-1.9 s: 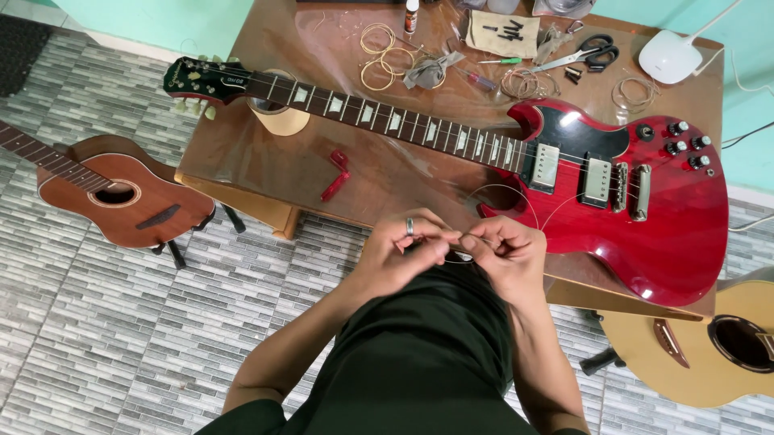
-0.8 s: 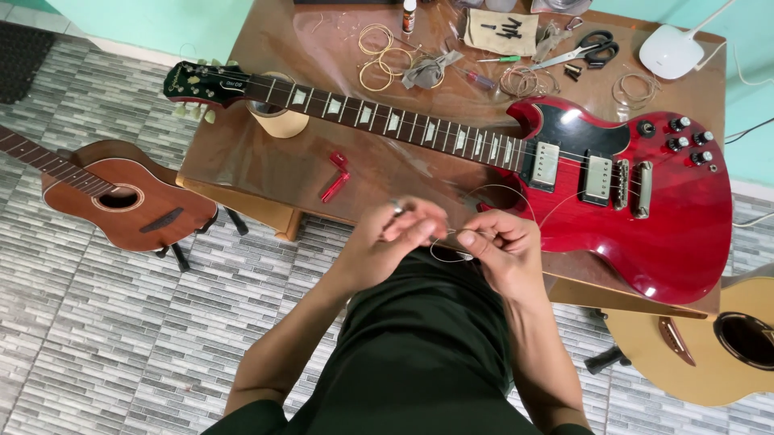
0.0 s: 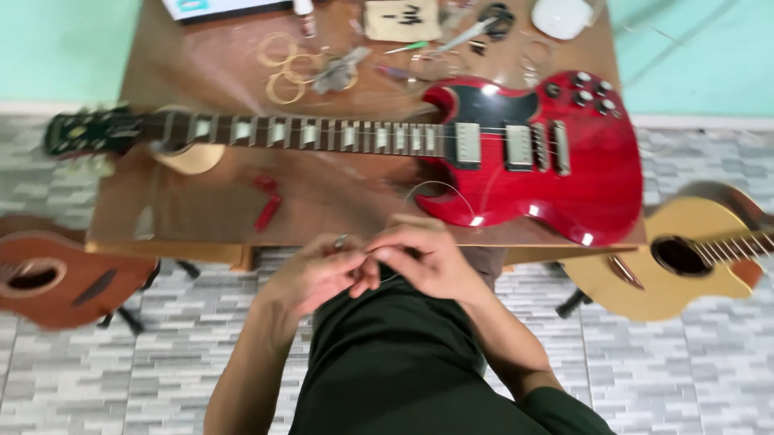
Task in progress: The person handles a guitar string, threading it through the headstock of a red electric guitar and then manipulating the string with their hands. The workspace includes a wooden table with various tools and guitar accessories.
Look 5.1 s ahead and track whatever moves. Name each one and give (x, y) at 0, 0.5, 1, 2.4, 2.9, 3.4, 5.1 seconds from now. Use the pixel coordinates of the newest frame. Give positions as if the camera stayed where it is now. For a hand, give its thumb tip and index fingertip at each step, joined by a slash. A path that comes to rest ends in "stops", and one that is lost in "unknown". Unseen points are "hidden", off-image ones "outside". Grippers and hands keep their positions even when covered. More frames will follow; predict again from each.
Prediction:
thin silver guitar string: (393, 242) (348, 265) (387, 242) (368, 273) (304, 203) (357, 201) (580, 208)
left hand: (364, 259)/(373, 265) (313, 259)/(325, 264) (378, 261)/(378, 253) (256, 266)/(253, 264) unknown
right hand: (375, 248)/(364, 247) (368, 282)/(365, 235) (391, 229)/(383, 228) (420, 270)/(424, 275) (544, 145)/(540, 138) (572, 174)/(581, 184) (661, 161)/(646, 156)

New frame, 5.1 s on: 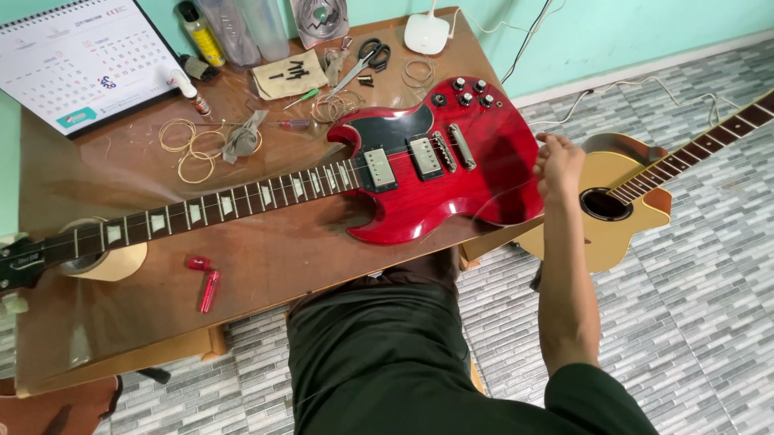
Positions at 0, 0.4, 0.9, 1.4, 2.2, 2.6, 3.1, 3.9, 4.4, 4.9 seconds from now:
thin silver guitar string: (502, 196) (409, 254) (347, 235) (385, 302) (356, 298) (355, 293) (349, 279) (342, 286) (348, 288) (345, 282)
left hand: (268, 424)/(276, 421) (394, 301)/(373, 256) (310, 256)/(318, 251) (343, 264)/(351, 260) (345, 275)/(356, 266) (344, 262)/(319, 274) (341, 255)/(335, 252) (332, 260)/(325, 249) (338, 282)/(329, 258) (343, 288)/(336, 268)
right hand: (550, 137)/(537, 136) (424, 209)/(417, 181) (398, 244)/(387, 241) (357, 272)/(364, 269) (351, 251)/(342, 257) (339, 266)/(332, 268) (355, 243)/(349, 240) (354, 244)/(348, 247) (360, 245)/(351, 247) (365, 238)/(355, 241)

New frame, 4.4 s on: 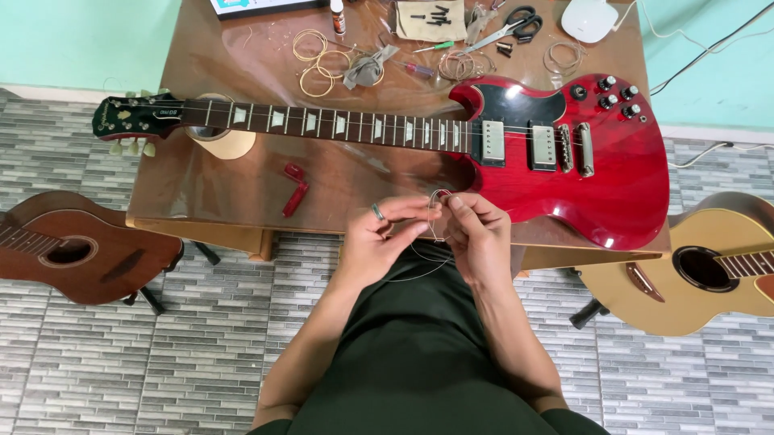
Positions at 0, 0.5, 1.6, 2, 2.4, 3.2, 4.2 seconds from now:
left hand: (430, 226)/(431, 200) (429, 234)/(428, 214) (413, 222)/(412, 211) (391, 196)/(395, 190) (405, 218)/(428, 221) (406, 208)/(405, 207) (407, 208)/(406, 196)

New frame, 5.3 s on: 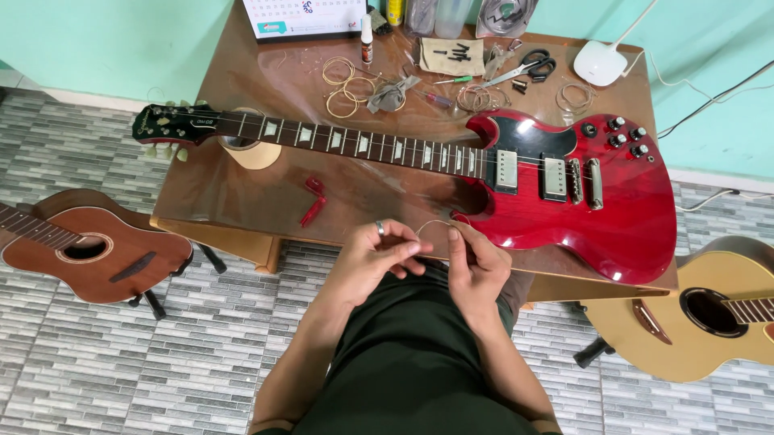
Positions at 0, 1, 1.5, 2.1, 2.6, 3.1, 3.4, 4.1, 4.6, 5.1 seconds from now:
thin silver guitar string: (433, 244) (429, 266) (431, 267) (428, 266) (423, 194) (440, 225) (419, 224) (436, 240) (446, 245) (436, 242)
left hand: (420, 250)/(419, 244) (415, 235)/(434, 233) (421, 244)/(430, 242) (413, 219)/(439, 241) (369, 188)/(399, 184) (373, 204)/(411, 212) (383, 220)/(408, 243) (411, 241)/(432, 269) (440, 243)/(443, 242) (424, 234)/(431, 244)
right hand: (454, 231)/(450, 225) (467, 229)/(457, 228) (462, 231)/(452, 230) (459, 233)/(449, 230) (450, 233)/(444, 222) (423, 265)/(427, 268) (474, 267)/(490, 245) (455, 235)/(460, 226) (456, 241)/(459, 238) (451, 239)/(445, 243)

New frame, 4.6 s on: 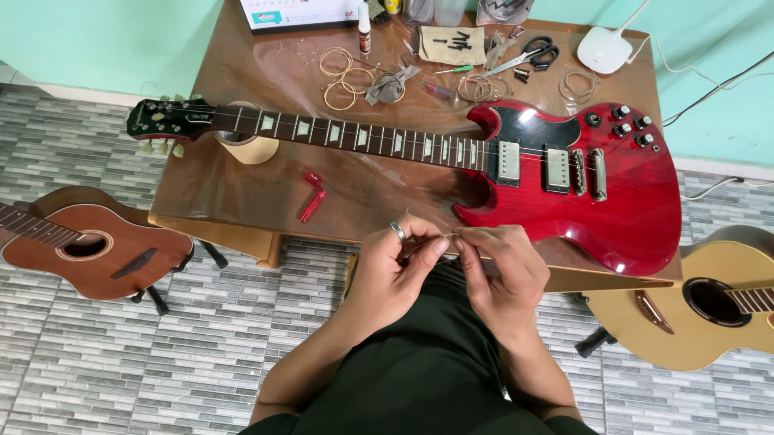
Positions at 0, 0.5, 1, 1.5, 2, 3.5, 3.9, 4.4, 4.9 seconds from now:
thin silver guitar string: (447, 242) (437, 238) (438, 240) (395, 182) (400, 192) (429, 231) (442, 227) stops
left hand: (442, 239)/(444, 239) (425, 231)/(432, 240) (426, 225)/(433, 240) (329, 177)/(342, 180) (326, 191)/(343, 188) (420, 200)/(429, 216) (430, 200)/(434, 222) (422, 205)/(426, 219) (419, 202)/(422, 217)
right hand: (457, 237)/(461, 234) (452, 235)/(446, 239) (453, 230)/(448, 228) (490, 211)/(483, 212) (450, 233)/(436, 231) (424, 251)/(425, 254) (435, 223)/(439, 199) (460, 222)/(457, 203) (451, 222)/(442, 196)

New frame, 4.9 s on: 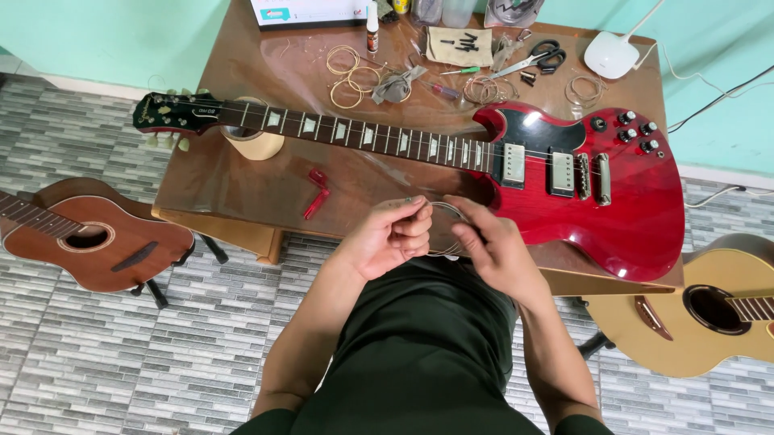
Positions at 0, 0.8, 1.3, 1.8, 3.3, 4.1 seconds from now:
thin silver guitar string: (443, 228) (448, 225) (446, 227) (447, 226) (440, 222) (432, 216)
left hand: (423, 200)/(427, 216) (426, 201)/(428, 215) (430, 201)/(435, 217) (425, 192)/(429, 208) (426, 193)/(435, 213) (409, 187)/(416, 203)
right hand: (455, 221)/(447, 195) (506, 190)/(486, 200) (467, 220)/(452, 216) (463, 232)/(455, 226) (445, 223)/(436, 220) (457, 205)/(453, 200)

